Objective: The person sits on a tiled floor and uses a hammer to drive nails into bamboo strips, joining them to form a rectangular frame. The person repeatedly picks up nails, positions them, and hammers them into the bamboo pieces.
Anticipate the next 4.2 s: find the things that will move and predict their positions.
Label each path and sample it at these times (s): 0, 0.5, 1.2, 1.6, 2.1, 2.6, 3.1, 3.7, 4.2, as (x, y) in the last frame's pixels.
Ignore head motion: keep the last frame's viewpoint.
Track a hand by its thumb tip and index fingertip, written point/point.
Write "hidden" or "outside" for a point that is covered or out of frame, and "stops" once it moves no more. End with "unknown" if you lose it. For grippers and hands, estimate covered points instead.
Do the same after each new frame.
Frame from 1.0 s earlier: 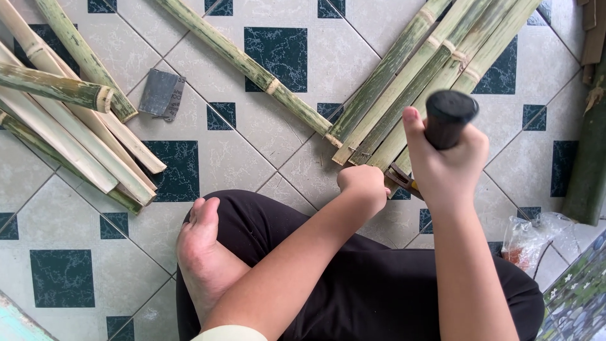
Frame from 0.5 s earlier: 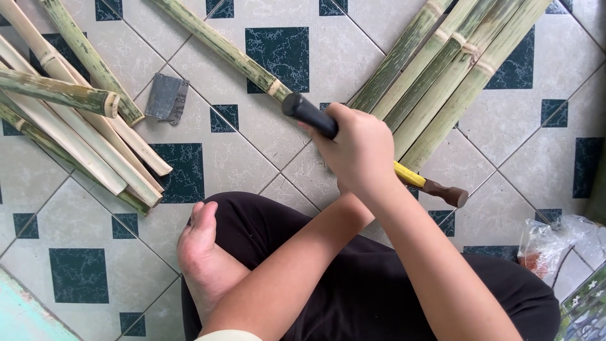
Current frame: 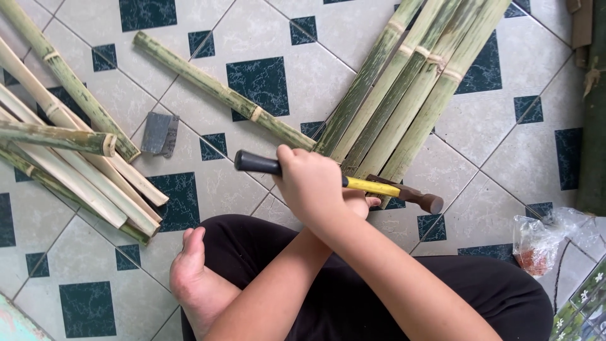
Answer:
claw hammer with yellow and black handle: (343, 181) (338, 191) (343, 199) (345, 196) (339, 181) (333, 188) (325, 186) (330, 201) (364, 226)
left hand: (380, 207)/(354, 196) (381, 202)/(367, 199) (367, 230)/(349, 223) (297, 266)/(308, 243) (279, 165)/(281, 170) (282, 187)/(279, 190) (276, 194)/(279, 193) (282, 219)/(283, 212) (312, 262)/(305, 263)
right hand: (280, 178)/(287, 165) (282, 189)/(280, 184) (283, 204)/(284, 194) (283, 199)/(277, 190) (346, 204)/(362, 171) (430, 163)/(428, 171) (409, 153)/(423, 165) (427, 166)/(432, 182) (405, 162)/(418, 179)

